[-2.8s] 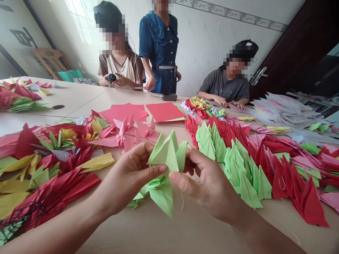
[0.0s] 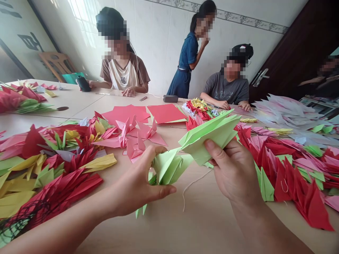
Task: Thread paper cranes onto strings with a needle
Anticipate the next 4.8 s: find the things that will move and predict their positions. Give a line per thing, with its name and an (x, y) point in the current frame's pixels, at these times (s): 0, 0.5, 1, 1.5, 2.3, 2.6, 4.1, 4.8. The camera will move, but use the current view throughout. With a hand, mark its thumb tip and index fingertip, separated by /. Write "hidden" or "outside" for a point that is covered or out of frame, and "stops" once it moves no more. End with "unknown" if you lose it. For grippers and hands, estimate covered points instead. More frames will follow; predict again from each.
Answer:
string of light green paper cranes: (191, 152) (195, 149) (194, 147) (191, 147) (182, 148) (172, 158) (181, 164) (190, 160)
left hand: (175, 187)/(169, 155) (170, 177)/(174, 154) (173, 175)/(167, 147) (172, 168)/(160, 145) (168, 164)/(165, 147) (168, 161)/(161, 148) (165, 170)/(177, 175) (170, 181)/(178, 188)
right hand: (205, 141)/(204, 132) (210, 136)/(207, 135) (209, 136)/(209, 139) (207, 135)/(207, 134) (187, 144)/(187, 148) (174, 156)/(181, 165) (191, 145)/(187, 152) (206, 137)/(201, 145)

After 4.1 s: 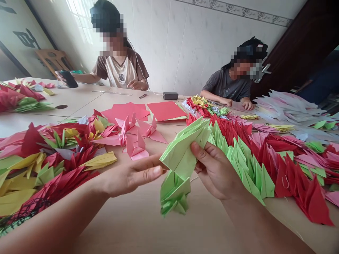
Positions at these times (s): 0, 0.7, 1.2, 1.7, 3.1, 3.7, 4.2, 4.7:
string of light green paper cranes: (181, 161) (190, 157) (200, 147) (201, 147) (196, 148) (191, 157) (178, 173) (174, 173)
left hand: (165, 167)/(177, 172) (170, 179)/(178, 185) (169, 192)/(182, 177) (172, 177)/(180, 179) (177, 175)/(177, 177) unknown
right hand: (191, 141)/(187, 149) (206, 133)/(202, 141) (209, 133)/(207, 140) (213, 133)/(210, 139) (194, 149)/(193, 154) (196, 151)/(196, 159) (179, 166)/(183, 171) (176, 168)/(180, 163)

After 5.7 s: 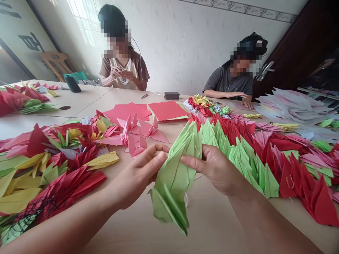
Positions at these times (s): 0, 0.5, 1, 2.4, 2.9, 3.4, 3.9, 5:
string of light green paper cranes: (176, 173) (187, 151) (199, 140) (191, 141) (184, 150) (181, 157) (179, 158) (157, 160)
left hand: (167, 151)/(172, 154) (178, 179)/(182, 161) (164, 152)/(165, 145) (160, 149)/(177, 156) (166, 149)/(183, 162) (177, 195)/(189, 173) (178, 182)/(181, 170) (165, 149)/(164, 152)
right hand: (180, 156)/(176, 153) (201, 132)/(199, 134) unknown

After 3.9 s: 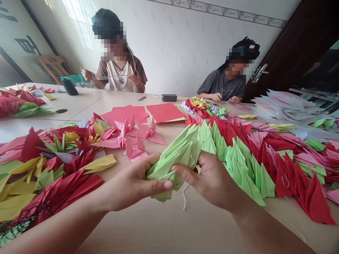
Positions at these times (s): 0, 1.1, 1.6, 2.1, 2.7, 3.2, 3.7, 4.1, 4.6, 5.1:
string of light green paper cranes: (176, 159) (154, 162) (145, 176) (156, 194) (162, 177) (163, 181) (166, 187) (163, 180) (167, 178) (162, 181)
left hand: (175, 184)/(177, 172) (162, 151)/(161, 154) (160, 164)/(157, 164) (166, 191)/(159, 199) (150, 188)/(160, 162) (148, 184)/(156, 178) (144, 193)/(156, 173) (153, 202)/(154, 166) (152, 189)/(155, 166) (154, 190)/(156, 166)
right hand: (173, 163)/(174, 164) (260, 117)/(275, 103) (217, 198)/(204, 199) (195, 192)/(190, 165) (170, 183)/(168, 175) (177, 180)/(169, 176) (173, 188)/(169, 173) (175, 189)/(171, 164) (187, 181)/(178, 160) (177, 185)/(173, 173)

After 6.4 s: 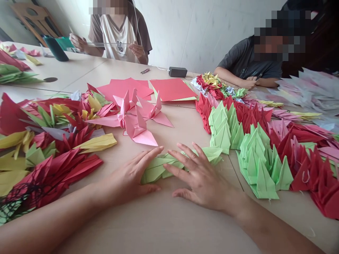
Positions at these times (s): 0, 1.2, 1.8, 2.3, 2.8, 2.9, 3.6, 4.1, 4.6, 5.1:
string of light green paper cranes: (172, 164) (195, 162) (203, 160) (189, 166) (190, 165) (194, 164) (208, 162) (210, 161) (188, 164) (181, 162)
left hand: (156, 183)/(161, 148) (186, 191)/(174, 169) (217, 177)/(203, 153) (209, 154)/(196, 140) (169, 182)/(160, 168) (180, 179)/(173, 160) (206, 178)/(198, 158) (212, 178)/(209, 155) (170, 185)/(172, 149) (169, 183)/(170, 151)
right hand: (170, 193)/(165, 167) (229, 137)/(206, 137) (241, 129)/(215, 129) (237, 131)/(215, 129) (239, 132)/(215, 130) (239, 131)/(215, 130) (242, 131)/(216, 131) (240, 130)/(215, 129) (212, 172)/(203, 142) (197, 167)/(186, 145)

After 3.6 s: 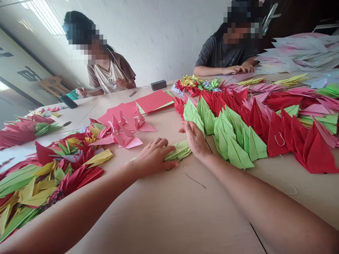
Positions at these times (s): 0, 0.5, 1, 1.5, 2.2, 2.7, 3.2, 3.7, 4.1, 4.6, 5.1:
string of light green paper cranes: (177, 151) (180, 150) (162, 156) (160, 157) (155, 162) (154, 161) (141, 155) (143, 156) (140, 156) (140, 152) (134, 155)
left hand: (179, 164)/(175, 151) (186, 164)/(185, 146) (149, 176)/(148, 148) (152, 175)/(150, 151) (153, 175)/(152, 152) (151, 170)/(151, 153) (141, 165)/(139, 149) (142, 169)/(140, 149) (143, 169)/(142, 150) (142, 169)/(143, 149) (141, 169)/(140, 150)
right hand: (187, 120)/(180, 125) (187, 119)/(180, 124) (183, 158)/(171, 137) (174, 158)/(160, 143) (163, 169)/(150, 147) (156, 153)/(156, 130) (155, 159)/(156, 160) (158, 146)/(160, 155) (157, 146)/(156, 157) (153, 156)/(146, 163) (146, 170)/(136, 173)

